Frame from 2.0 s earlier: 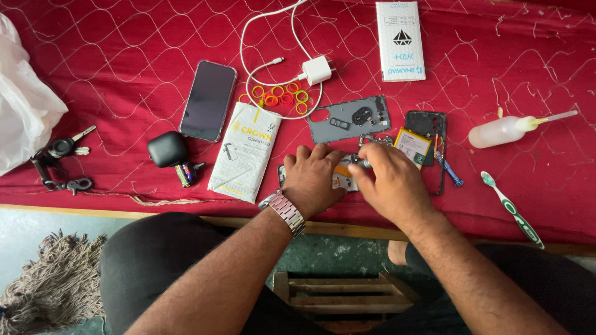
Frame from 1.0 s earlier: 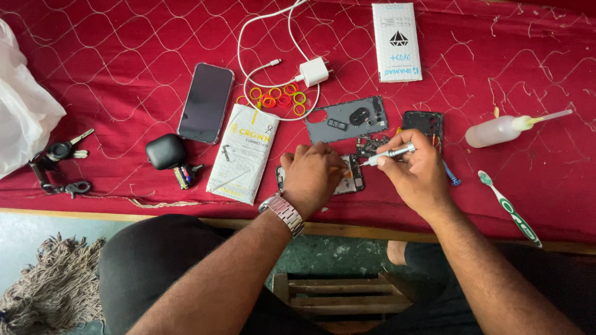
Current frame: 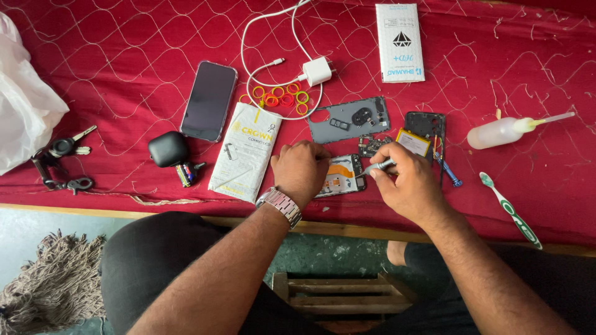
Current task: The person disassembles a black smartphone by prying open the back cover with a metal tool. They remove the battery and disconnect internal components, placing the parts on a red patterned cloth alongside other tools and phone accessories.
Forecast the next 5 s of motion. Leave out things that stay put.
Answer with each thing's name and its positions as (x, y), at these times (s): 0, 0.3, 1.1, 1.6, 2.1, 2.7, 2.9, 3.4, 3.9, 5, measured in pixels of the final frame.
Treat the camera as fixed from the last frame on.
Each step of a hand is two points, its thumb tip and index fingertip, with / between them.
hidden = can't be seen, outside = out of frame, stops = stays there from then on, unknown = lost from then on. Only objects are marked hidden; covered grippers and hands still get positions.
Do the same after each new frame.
silver precision screwdriver: (380, 166) (371, 172) hidden hidden hidden (371, 165) (371, 166) (369, 169) (385, 160) (468, 144)
left hand: (326, 163)/(327, 159) (325, 162)/(326, 160) (329, 163)/(327, 161) (324, 136)/(322, 134) (306, 134)/(303, 123) (339, 179)/(341, 158) (339, 179)/(340, 158) (339, 178)/(341, 159) (339, 179)/(339, 162) (315, 142)/(313, 138)
right hand: (370, 170)/(377, 160) (360, 172)/(371, 167) (352, 174)/(364, 173) (349, 172)/(354, 161) (363, 174)/(366, 154) (358, 168)/(367, 159) (357, 170)/(368, 162) (356, 176)/(363, 161) (372, 165)/(380, 152) (465, 158)/(459, 140)

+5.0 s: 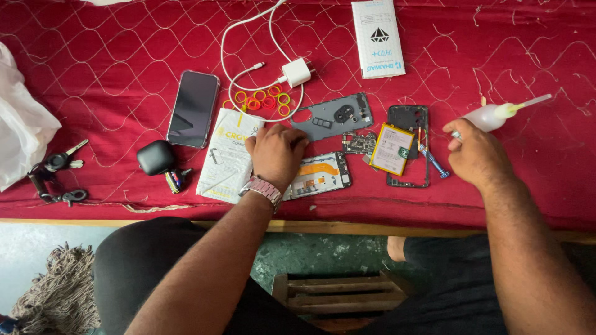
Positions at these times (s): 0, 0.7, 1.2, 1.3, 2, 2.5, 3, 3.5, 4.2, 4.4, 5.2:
silver precision screwdriver: (456, 135) (443, 142) (464, 155) stops
small black speaker module: (344, 169) (344, 169) (343, 169) (343, 168) (344, 166) (345, 161) (360, 167) (380, 154) hidden hidden hidden
left hand: (305, 143)/(303, 140) (315, 171)/(306, 154) (321, 200)/(313, 157) (321, 200)/(314, 160) (324, 201)/(313, 162) (324, 201)/(313, 162) (325, 201)/(313, 162) (324, 202)/(316, 160) (274, 169)/(282, 160) (281, 182)/(285, 164) (292, 188)/(292, 165)
right hand: (457, 150)/(450, 132) (437, 145)/(441, 130) (339, 185)/(350, 164) (340, 182)/(350, 162) (346, 176)/(349, 161) (339, 163)/(349, 152) (364, 149)/(363, 145) (383, 143)/(386, 141) (361, 171)/(359, 164) (355, 184)/(358, 174) (352, 181)/(354, 178)

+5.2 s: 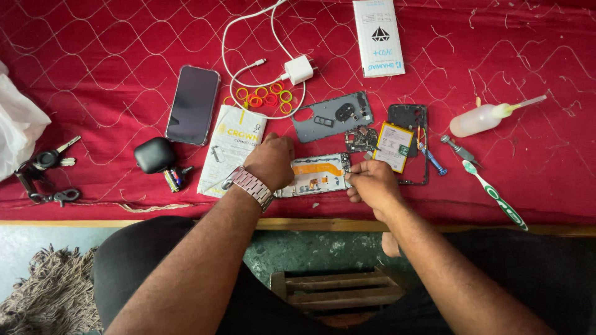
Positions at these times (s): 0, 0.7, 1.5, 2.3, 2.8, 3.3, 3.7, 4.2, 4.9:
small black speaker module: hidden hidden hidden hidden hidden hidden hidden (400, 146) (385, 147)
small circuit board with orange flex cable: (332, 167) (332, 167) (331, 164) (327, 183) (333, 182) (363, 125) (344, 133) stops
left hand: (289, 181)/(289, 158) (289, 182)/(289, 157) (292, 182)/(287, 146) (290, 174)/(288, 156) stops
right hand: (348, 176)/(350, 173) (348, 169)/(355, 159) (351, 162)/(357, 153) (343, 177)/(342, 154) (357, 170)/(351, 148) (384, 139)/(390, 129) (365, 149)/(370, 138) (390, 144)/(390, 132) (372, 156)/(383, 132)

